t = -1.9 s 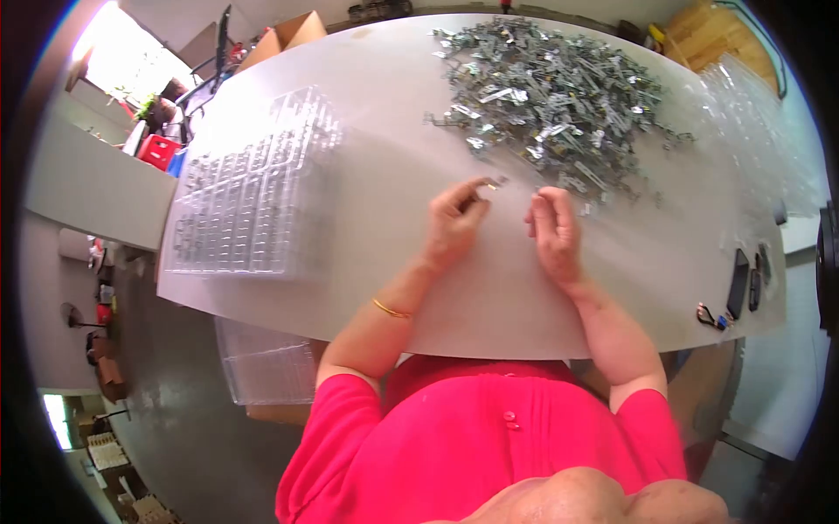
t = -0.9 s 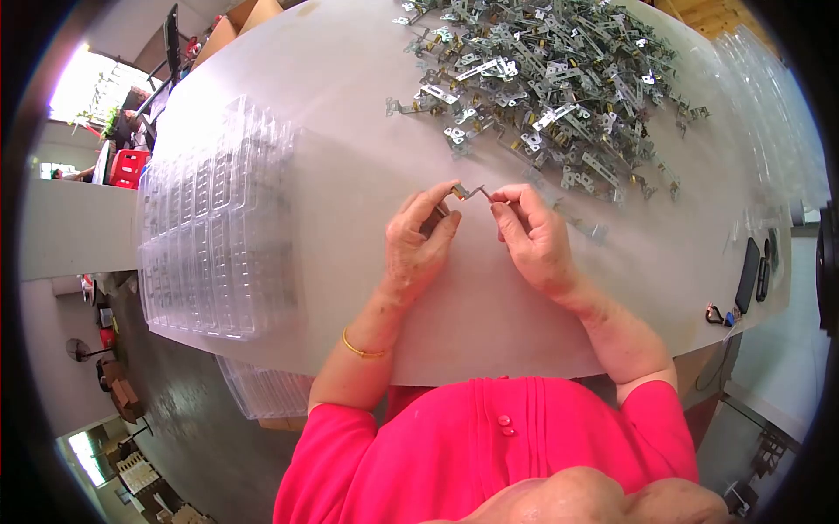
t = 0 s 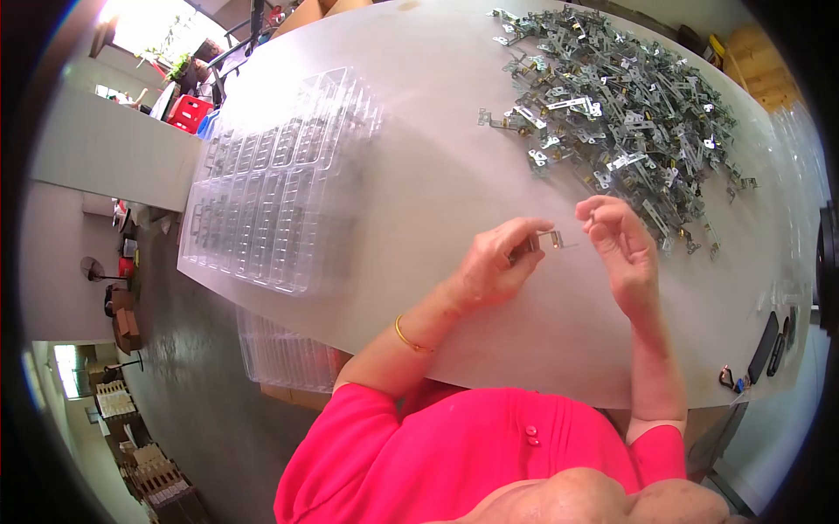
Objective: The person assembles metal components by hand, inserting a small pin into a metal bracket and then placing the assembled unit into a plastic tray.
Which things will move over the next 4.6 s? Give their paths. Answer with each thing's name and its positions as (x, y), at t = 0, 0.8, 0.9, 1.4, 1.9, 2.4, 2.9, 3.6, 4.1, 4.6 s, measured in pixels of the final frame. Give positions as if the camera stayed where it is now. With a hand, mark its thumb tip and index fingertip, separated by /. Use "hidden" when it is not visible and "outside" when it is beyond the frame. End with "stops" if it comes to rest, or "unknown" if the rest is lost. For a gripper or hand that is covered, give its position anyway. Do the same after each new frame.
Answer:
metal bracket: (540, 241) (537, 224) (527, 221) (514, 226) (518, 218) (525, 234) (509, 231) (540, 241) (530, 234) (553, 235)
small metal pin: hidden (575, 220) (557, 228) (535, 215) (539, 220) (540, 229) (545, 212) (538, 221) (547, 215) (563, 200)
left hand: (536, 256)/(547, 230) (525, 224)/(544, 194) (512, 213)/(537, 198) (510, 211)/(530, 228) (515, 215)/(526, 231) (529, 240)/(521, 243) (506, 210)/(524, 234) (536, 245)/(530, 249) (533, 238)/(524, 243) (540, 255)/(557, 233)
right hand: (593, 225)/(590, 223) (581, 230)/(570, 230) (563, 237)/(553, 239) (547, 227)/(545, 228) (550, 232)/(555, 218) (551, 236)/(551, 226) (554, 224)/(555, 219) (559, 228)/(547, 224) (556, 224)/(554, 223) (570, 208)/(566, 209)

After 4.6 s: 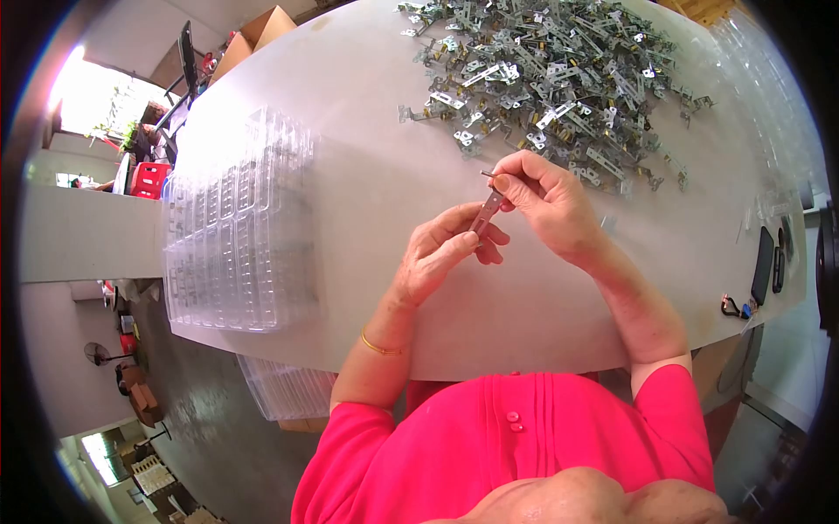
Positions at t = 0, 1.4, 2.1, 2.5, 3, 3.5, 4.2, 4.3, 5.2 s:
metal bracket: (486, 212) (460, 201) (450, 218) (441, 209) (171, 239) (170, 202) (180, 198) (182, 199) hidden
small metal pin: (488, 174) (473, 188) (478, 186) (481, 181) (483, 180) (483, 183) (480, 186) stops
left hand: (476, 236)/(494, 208) (454, 212)/(452, 209) (435, 203)/(420, 208) (436, 220)/(424, 216) (169, 230)/(168, 233) (173, 204)/(170, 213) (183, 199)/(176, 204) (185, 200)/(179, 205) (187, 163)/(186, 162)
right hand: (497, 180)/(494, 182) (484, 198)/(483, 199) (488, 194)/(482, 202) (486, 193)/(480, 198) (493, 189)/(487, 194) (492, 190)/(487, 197) (489, 193)/(485, 199) stops

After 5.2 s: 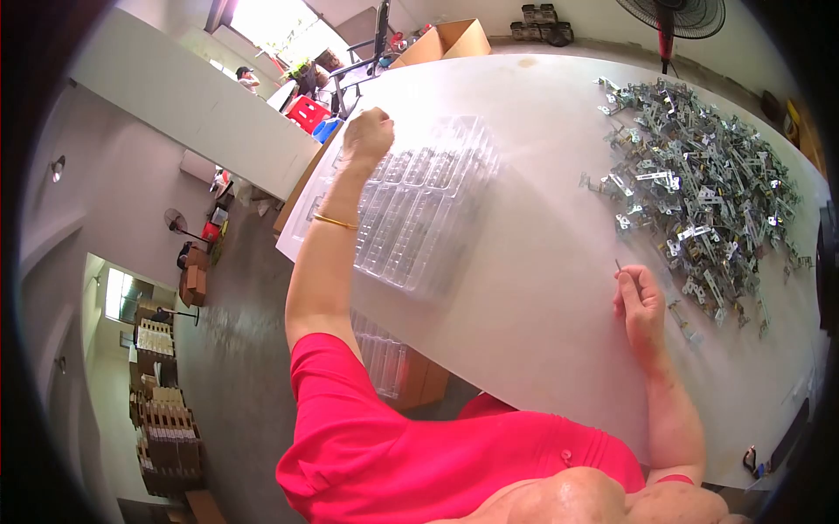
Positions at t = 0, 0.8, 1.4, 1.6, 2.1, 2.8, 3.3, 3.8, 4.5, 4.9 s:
small metal pin: (617, 266) (557, 373) (558, 377) (557, 377) (557, 373) (563, 373) (563, 371) (569, 366) (587, 344) (584, 347)
metal bracket: (683, 322) (683, 322) (682, 328) (661, 299) (636, 311) stops
metal bracket: hidden hidden hidden hidden hidden (659, 279) (632, 283) stops
left hand: (389, 121)/(386, 121) (653, 288)/(665, 276) (661, 325)/(665, 325) (639, 306)/(640, 304) (690, 252)/(695, 222) (664, 243)/(661, 230) (652, 212)/(639, 210) (676, 143)/(668, 125) (690, 131)/(673, 107) (681, 144)/(667, 113)
right hand: (623, 274)/(617, 279) (571, 378)/(569, 372) (569, 382)/(569, 381) (568, 383)/(568, 379) (569, 378)/(567, 376) (572, 380)/(571, 374) (574, 379)/(574, 374) (581, 373)/(578, 370) (597, 350)/(589, 353) (596, 352)/(586, 356)

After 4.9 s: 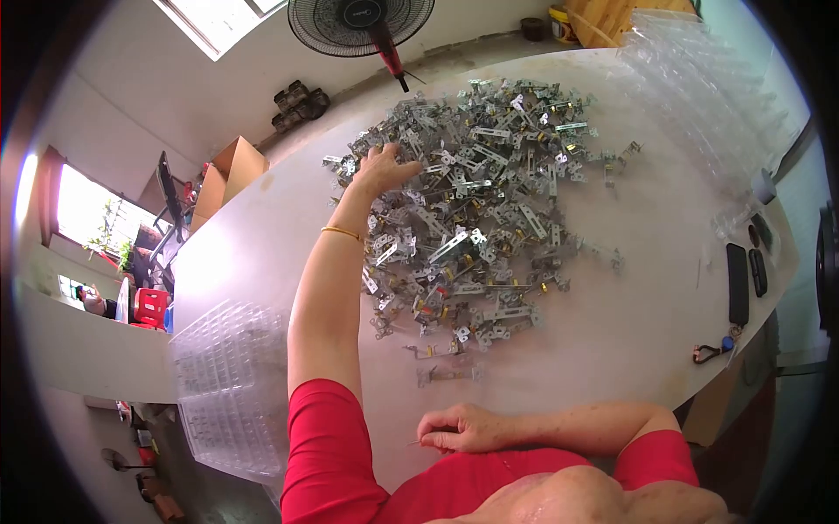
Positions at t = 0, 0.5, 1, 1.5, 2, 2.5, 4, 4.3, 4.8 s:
small metal pin: (414, 443) (417, 451) (420, 473) (419, 474) (423, 464) (422, 399) (432, 389) (437, 373) (433, 381)
metal bracket: (448, 375) (448, 375) (461, 373) (452, 387) (426, 387) (393, 366) (460, 388) (430, 386) (423, 378)
left hand: (418, 170)/(396, 147) (396, 170)/(367, 151) (440, 391)/(444, 379) (426, 399)/(426, 389) (415, 401)/(409, 393) (396, 379)/(389, 378) (447, 399)/(437, 386) (426, 391)/(425, 384) (426, 390)/(411, 379)
right hand: (426, 442)/(425, 445) (426, 449)/(424, 448) (433, 471)/(432, 468) (432, 472)/(430, 469) (435, 463)/(433, 463) (432, 400)/(430, 399) (438, 392)/(438, 389) (447, 383)/(448, 379) (444, 389)/(443, 382)

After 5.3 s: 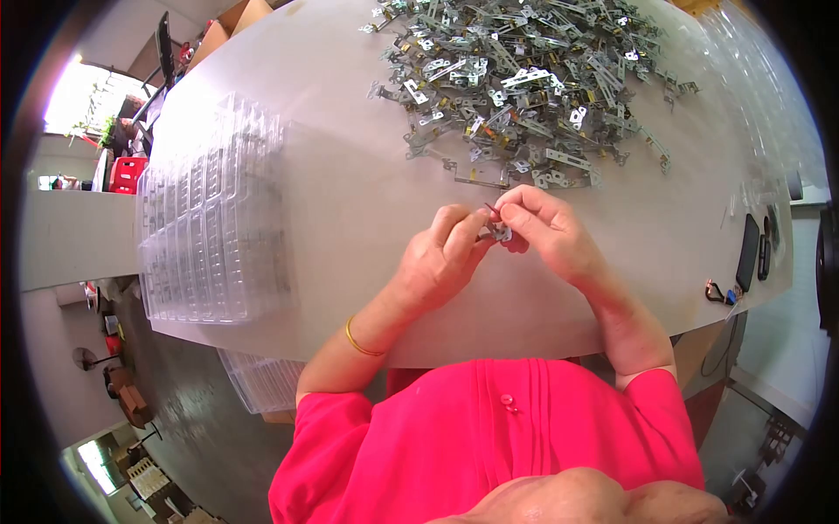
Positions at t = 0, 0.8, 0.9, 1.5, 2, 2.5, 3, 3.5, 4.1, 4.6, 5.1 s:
small metal pin: (490, 207) (498, 207) (499, 205) (502, 194) (486, 215) (484, 227) (490, 204) (485, 209) (488, 229) (499, 210) (492, 208)
metal bracket: (496, 232) (475, 237) (482, 220) (457, 224) (465, 221) (474, 226) (464, 212) (485, 227) (492, 245) (477, 237) (465, 212)
left hand: (481, 240)/(485, 210) (461, 211)/(482, 215) (431, 193)/(470, 184) (438, 207)/(466, 217) (461, 208)/(473, 230) (483, 233)/(471, 232) (440, 199)/(465, 230) (474, 228)/(472, 236) (495, 256)/(482, 250) (489, 242)/(481, 218) (473, 227)/(461, 211)
right hand: (506, 207)/(496, 216) (506, 224)/(508, 219) (529, 200)/(524, 199) (509, 211)/(509, 214) (499, 225)/(504, 221) (498, 224)/(499, 217) (502, 215)/(503, 217) (506, 216)/(500, 217) (500, 228)/(496, 223) (511, 215)/(507, 215) (509, 218)/(513, 212)

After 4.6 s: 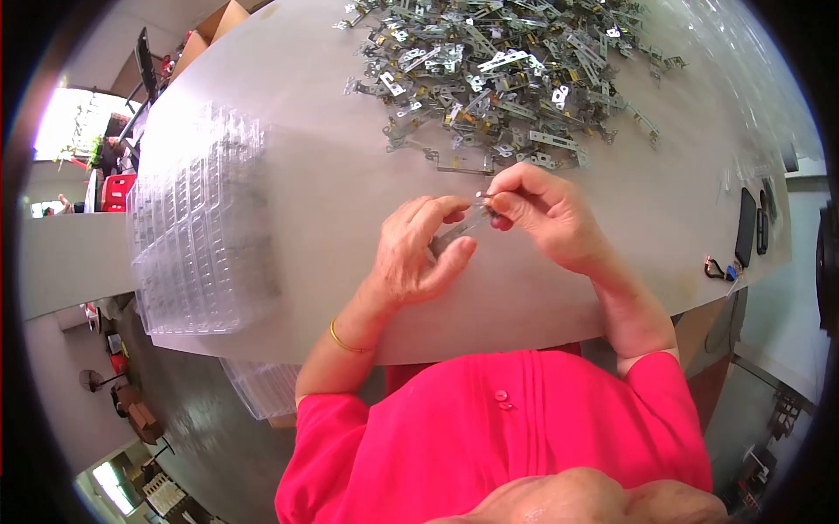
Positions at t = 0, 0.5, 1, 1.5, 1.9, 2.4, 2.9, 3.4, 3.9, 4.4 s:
small metal pin: (482, 196) (475, 195) (462, 211) (462, 208) (455, 214) (453, 220) (455, 211) (455, 211) (456, 213) (449, 228)
metal bracket: (461, 227) (449, 202) (460, 213) (351, 194) (344, 194) (343, 202) (145, 258) (148, 288) (155, 281) hidden
left hand: (474, 231)/(464, 207) (458, 216)/(444, 201) (454, 217)/(451, 194) (353, 203)/(352, 201) (345, 208)/(332, 205) (340, 214)/(330, 207) (150, 269)/(147, 266) (154, 289)/(154, 292) (165, 280)/(161, 283) (208, 232)/(198, 236)
right hand: (495, 201)/(491, 202) (493, 204)/(497, 198) (481, 214)/(486, 212) (477, 214)/(481, 216) (469, 220)/(474, 220) (467, 223)/(471, 222) (465, 216)/(473, 219) (466, 216)/(471, 219) (465, 217)/(472, 221) (461, 236)/(465, 234)

